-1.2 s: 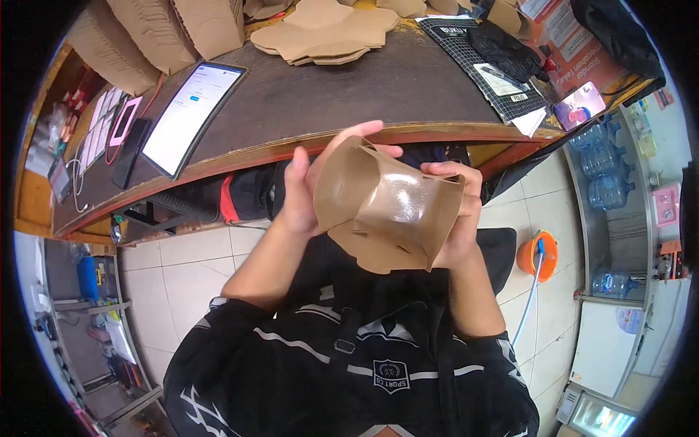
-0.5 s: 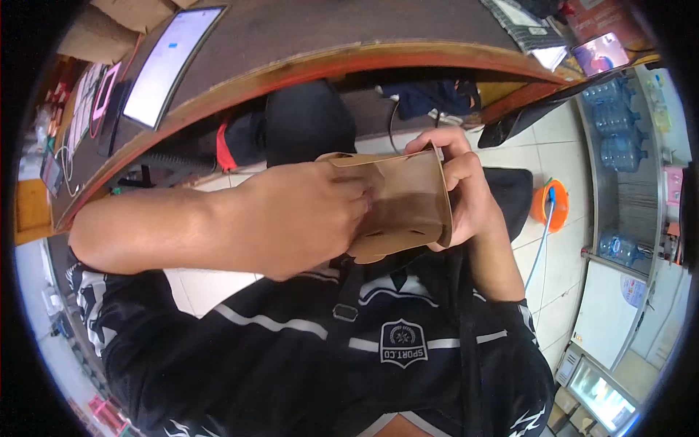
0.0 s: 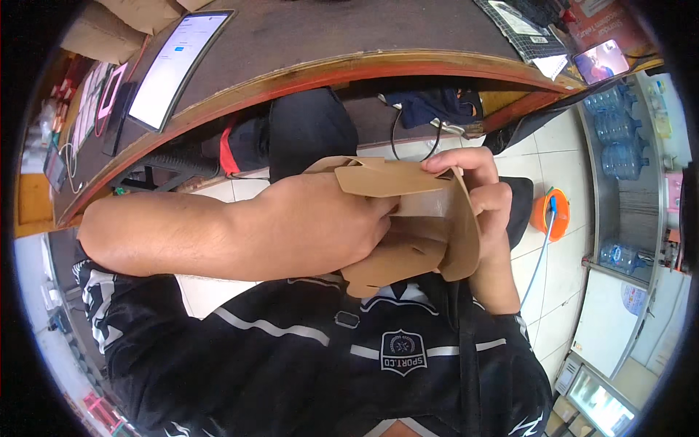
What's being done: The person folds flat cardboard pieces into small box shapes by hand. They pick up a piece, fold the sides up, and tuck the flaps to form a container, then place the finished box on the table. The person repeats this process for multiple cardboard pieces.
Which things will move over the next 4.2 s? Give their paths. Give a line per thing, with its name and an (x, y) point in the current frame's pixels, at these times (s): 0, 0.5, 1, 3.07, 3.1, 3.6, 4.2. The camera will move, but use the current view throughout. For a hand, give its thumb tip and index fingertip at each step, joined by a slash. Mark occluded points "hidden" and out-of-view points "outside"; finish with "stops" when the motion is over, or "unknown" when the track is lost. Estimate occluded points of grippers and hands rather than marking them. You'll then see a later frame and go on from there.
folded brown cardboard box: (410, 224) (474, 188) (438, 163) hidden hidden hidden hidden
brown die-cut cardboard piece: outside outside outside (516, 54) (517, 90) (487, 151) (474, 149)
left hand: (354, 226)/(359, 209) (353, 318)/(397, 278) (398, 215)/(374, 165) (431, 38)/(419, 27) (445, 57)/(435, 47) (489, 123)/(499, 108) (471, 141)/(479, 137)
right hand: (417, 262)/(460, 205) (478, 198)/(490, 158) (424, 216)/(464, 133) (506, 134)/(532, 104) (520, 131)/(551, 99) (521, 136)/(526, 138) (498, 154)/(506, 146)

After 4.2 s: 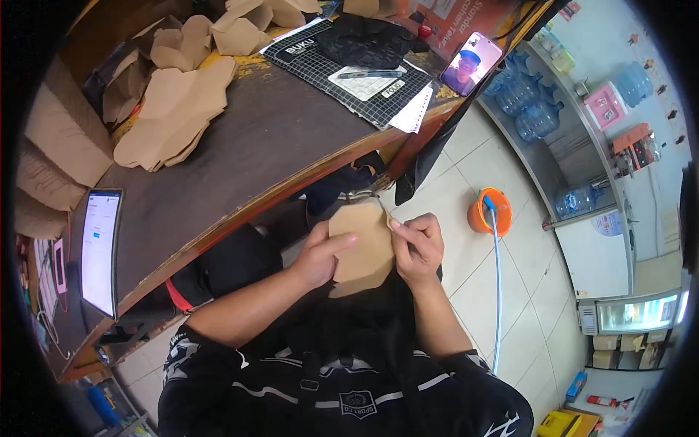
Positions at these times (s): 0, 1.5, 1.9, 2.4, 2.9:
brown die-cut cardboard piece: (362, 246) (353, 221) (347, 227) (346, 214) (348, 213)
left hand: (358, 236)/(367, 222) (371, 241)/(376, 240) (337, 198)/(351, 199) (340, 199)/(349, 199) (353, 214)/(355, 206)
right hand: (392, 228)/(394, 221) (386, 245)/(396, 237) (347, 259)/(350, 231) (349, 243)/(347, 234) (360, 224)/(370, 228)

